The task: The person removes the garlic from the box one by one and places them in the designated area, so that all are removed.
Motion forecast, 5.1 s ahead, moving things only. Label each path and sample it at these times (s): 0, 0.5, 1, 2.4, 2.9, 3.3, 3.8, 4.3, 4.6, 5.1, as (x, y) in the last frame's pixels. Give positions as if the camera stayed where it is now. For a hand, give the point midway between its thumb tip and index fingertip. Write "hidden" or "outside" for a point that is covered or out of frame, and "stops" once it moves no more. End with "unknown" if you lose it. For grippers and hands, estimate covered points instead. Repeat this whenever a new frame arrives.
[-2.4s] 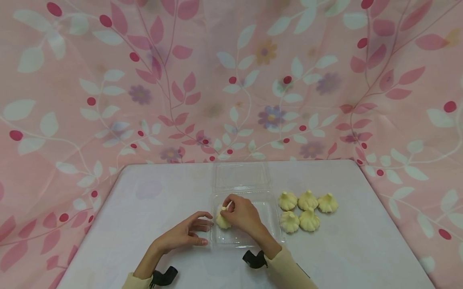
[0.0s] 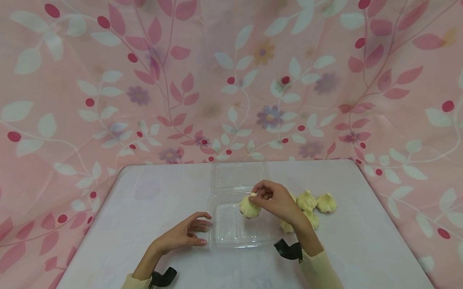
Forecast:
pale yellow garlic bulb: (250, 206) (259, 204) (269, 202) (295, 201) (304, 201) (311, 202) (318, 204) (325, 206) (328, 209) (330, 214)
right hand: (250, 199) (261, 196) (273, 195) (300, 193) (309, 193) (317, 193) (323, 195) (331, 197) (333, 199) (335, 203)

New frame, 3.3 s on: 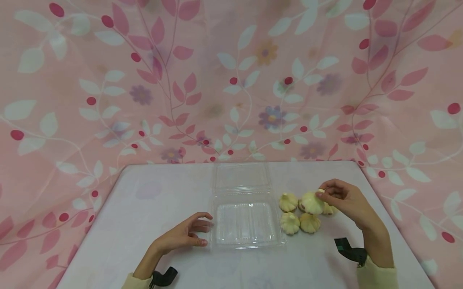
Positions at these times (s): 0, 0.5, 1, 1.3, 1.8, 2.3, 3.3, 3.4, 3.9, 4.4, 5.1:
pale yellow garlic bulb: (313, 203) (320, 206) (328, 208) (330, 211) (332, 216) (332, 220) (332, 222) stops
right hand: (319, 194) (325, 197) (334, 198) (336, 200) (337, 205) (336, 208) (335, 212) (335, 212) (333, 214) (332, 216) (337, 213)

